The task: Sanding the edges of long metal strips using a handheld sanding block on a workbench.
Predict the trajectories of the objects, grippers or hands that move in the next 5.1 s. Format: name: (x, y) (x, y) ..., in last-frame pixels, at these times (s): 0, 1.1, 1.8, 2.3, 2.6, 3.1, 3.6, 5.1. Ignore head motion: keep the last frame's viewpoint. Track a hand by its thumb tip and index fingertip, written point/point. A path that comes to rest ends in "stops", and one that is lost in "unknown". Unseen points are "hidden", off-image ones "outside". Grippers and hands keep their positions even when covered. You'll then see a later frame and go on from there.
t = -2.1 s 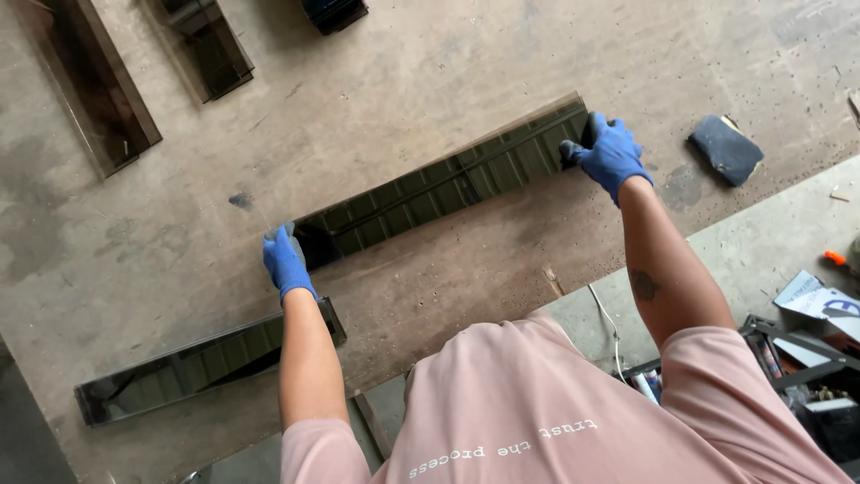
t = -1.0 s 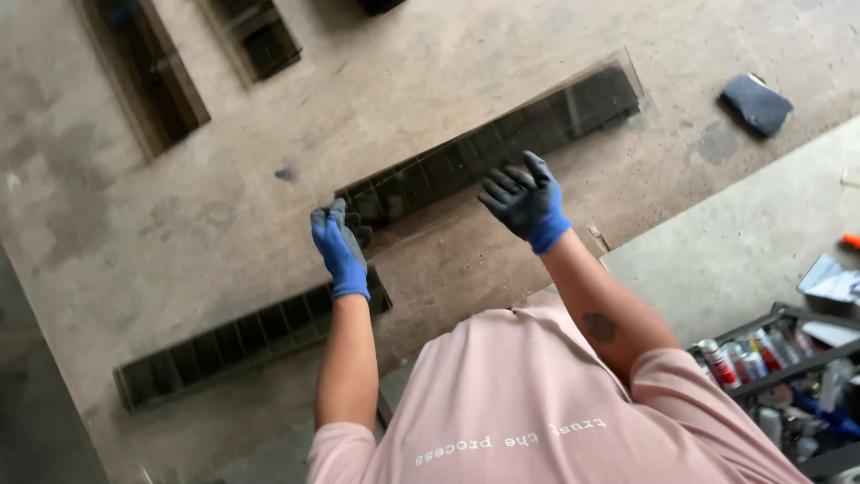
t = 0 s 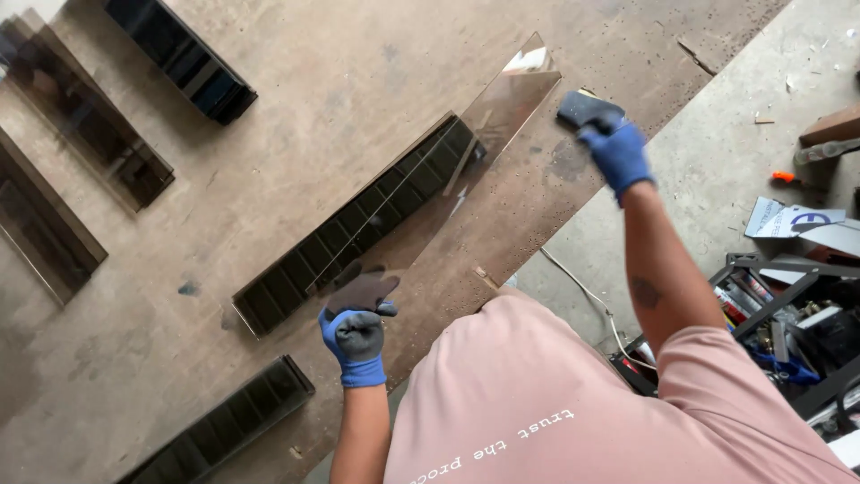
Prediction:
long tinted glass strip: (437, 186) (406, 206) (433, 185) (437, 180) (445, 191) (416, 221) (442, 215) (476, 176)
dark sanding block: (590, 113) (355, 246) (331, 280) (353, 255) (398, 246) (371, 307) (371, 285) (528, 126)
left hand: (378, 306)/(361, 334) (371, 326)/(356, 287) (396, 313)/(384, 289) (383, 309)/(383, 288) (381, 314)/(376, 283) (319, 287)/(329, 253) (374, 300)/(372, 295) (376, 299)/(370, 290)
right hand: (579, 133)/(584, 121) (369, 244)/(344, 240) (328, 312)/(301, 297) (351, 283)/(328, 272) (410, 261)/(379, 259) (365, 340)/(344, 331) (393, 307)/(352, 299) (521, 146)/(496, 127)

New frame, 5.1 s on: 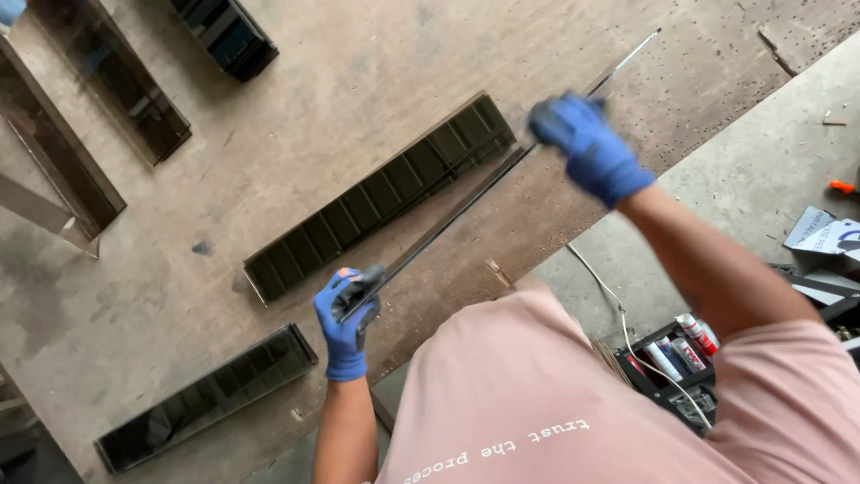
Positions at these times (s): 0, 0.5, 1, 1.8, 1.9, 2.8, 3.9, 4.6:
long tinted glass strip: (500, 172) (498, 165) (501, 162) (506, 178) (503, 185) (499, 171) (493, 178) (473, 171)
dark sanding block: (564, 118) (569, 113) (654, 24) (681, 33) (634, 82) (705, 14) outside (594, 44)
left hand: (380, 290)/(375, 280) (372, 288)/(362, 278) (370, 280)/(359, 289) (377, 284)/(366, 288) (375, 279)/(364, 286) (360, 276)/(358, 300) (367, 280)/(365, 290) (370, 301)/(365, 283)
right hand: (554, 139)/(529, 116) (562, 135)/(530, 119) (639, 41)/(616, 16) (706, 49)/(652, 30) (640, 124)/(591, 83) (686, 38)/outside (729, 19)/outside (603, 74)/(565, 27)

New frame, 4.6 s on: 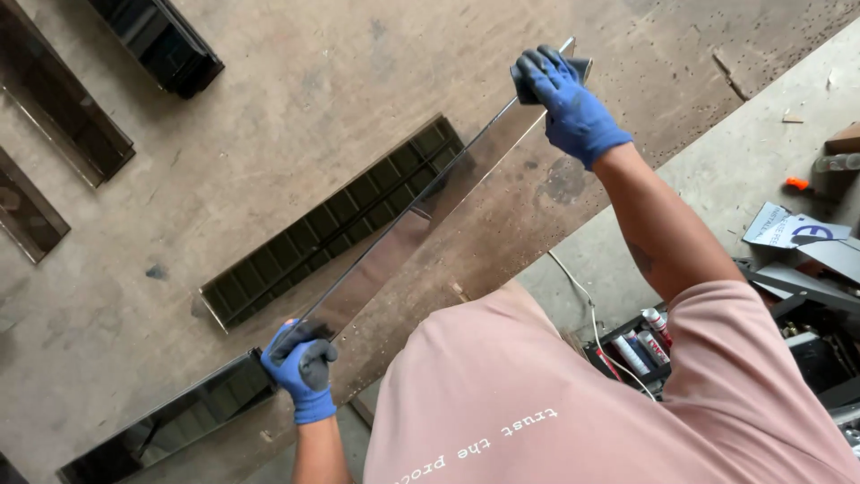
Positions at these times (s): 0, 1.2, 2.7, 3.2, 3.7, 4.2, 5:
long tinted glass strip: (433, 204) (435, 198) (462, 205) (441, 227) (447, 220) (440, 219) (397, 247)
dark sanding block: (552, 77) (573, 29) (430, 255) (567, 120) (662, 52) (391, 283) (379, 339)
left hand: (328, 342)/(322, 325) (317, 338)/(313, 327) (328, 317)/(316, 346) (328, 338)/(311, 357) (316, 334)/(313, 354) (323, 319)/(309, 343) (332, 347)/(327, 331)
right hand: (562, 105)/(522, 59) (575, 58)/(534, 23) (424, 281)/(389, 272) (569, 142)/(526, 115) (681, 85)/(673, 23) (381, 323)/(349, 303) (384, 340)/(359, 296)

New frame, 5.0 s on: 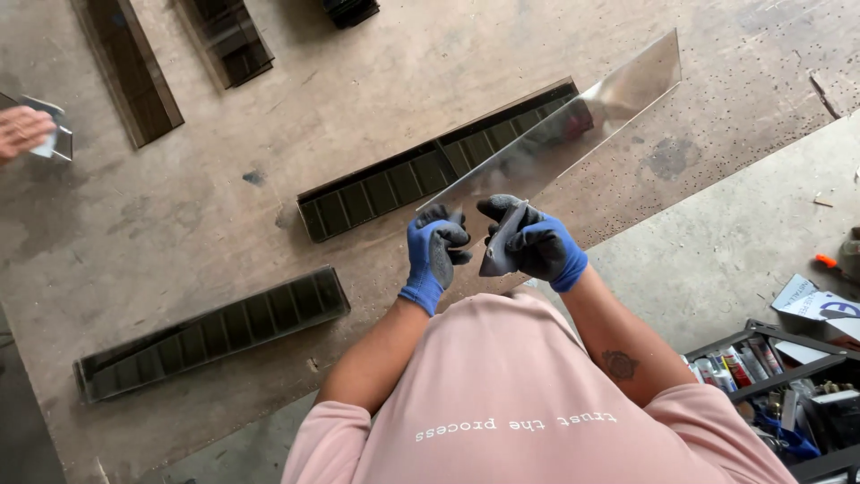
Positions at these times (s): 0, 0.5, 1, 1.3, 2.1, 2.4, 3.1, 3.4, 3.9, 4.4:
long tinted glass strip: (558, 145) (571, 151) (597, 139) (588, 97) (657, 130) (630, 142) (610, 157) (600, 173) (585, 169) (579, 171)
dark sanding block: (503, 245) (541, 244) (576, 235) (734, 143) (548, 162) (557, 171) (633, 134) (679, 113) (701, 102) (733, 94)
left hand: (465, 235)/(458, 224) (407, 230)/(408, 216) (503, 211)/(517, 202) (491, 181)/(519, 142) (534, 214)/(532, 214) (527, 226)/(520, 222) (502, 236)/(498, 248) (445, 230)/(470, 255) (455, 226)/(452, 240) (446, 221)/(453, 225)
right hand: (510, 244)/(491, 201) (538, 245)/(516, 218) (580, 230)/(548, 189) (737, 174)/(758, 105) (517, 204)/(502, 163) (536, 198)/(515, 172) (616, 154)/(591, 132) (664, 129)/(644, 110) (684, 126)/(660, 100) (722, 122)/(693, 89)

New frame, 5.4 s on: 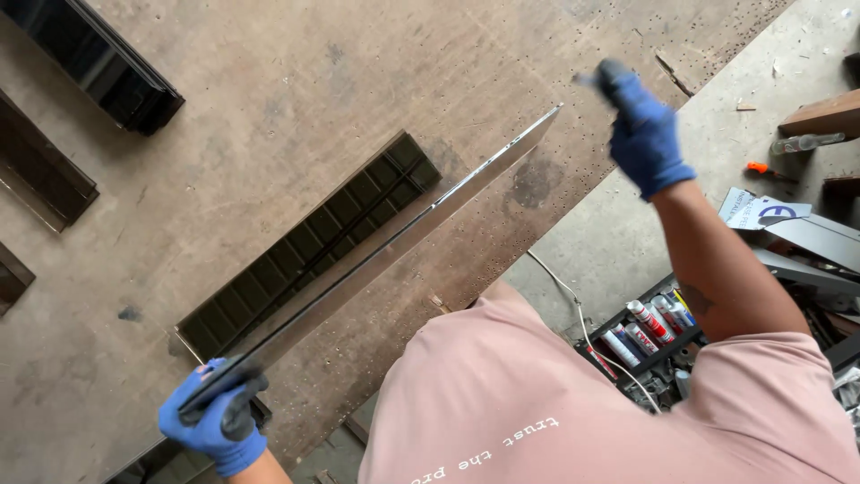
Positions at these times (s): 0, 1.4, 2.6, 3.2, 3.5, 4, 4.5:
long tinted glass strip: (392, 246) (416, 273) (415, 266) (359, 336) (361, 339) (342, 355) (337, 341)
dark sanding block: (602, 83) (579, 129) (526, 181) (427, 286) (365, 335) (339, 351) (265, 378)
left hand: (246, 374)/(224, 366) (282, 382)/(283, 392) (284, 368)/(284, 374) (279, 373)/(254, 357) (285, 379)/(269, 361) (274, 380)/(257, 361) (261, 370)/(240, 348)
right hand: (632, 113)/(607, 67) (603, 150)/(564, 114) (528, 211)/(478, 192) (427, 313)/(379, 293) (375, 362)/(322, 345) (350, 379)/(302, 361) (308, 407)/(225, 398)

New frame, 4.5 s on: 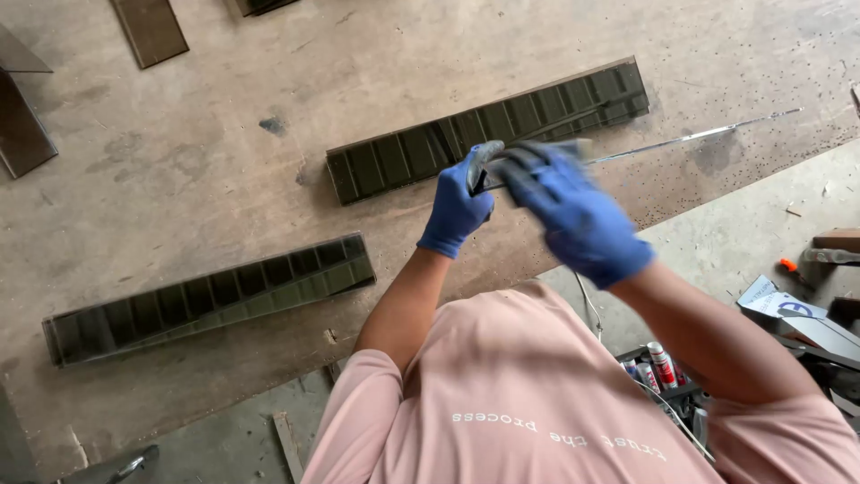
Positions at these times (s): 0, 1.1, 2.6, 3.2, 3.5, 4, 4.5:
long tinted glass strip: (637, 151) (678, 141) (602, 165) (499, 215) (332, 266) (223, 285) (200, 292)
dark sanding block: (544, 164) (631, 161) (780, 138) (672, 198) (512, 240) (375, 254) (410, 256)
left hand: (486, 181)/(506, 138) (489, 188)/(512, 155) (480, 234)/(486, 217) (326, 267)/(309, 237) (132, 329)/(129, 322) (49, 312)/(42, 327) (19, 274)/outside
right hand: (550, 219)/(495, 169) (600, 200)/(572, 168) (787, 142)/(761, 104) (682, 200)/(659, 165) (533, 234)/(508, 208) (380, 247)/(369, 245) (420, 251)/(409, 238)

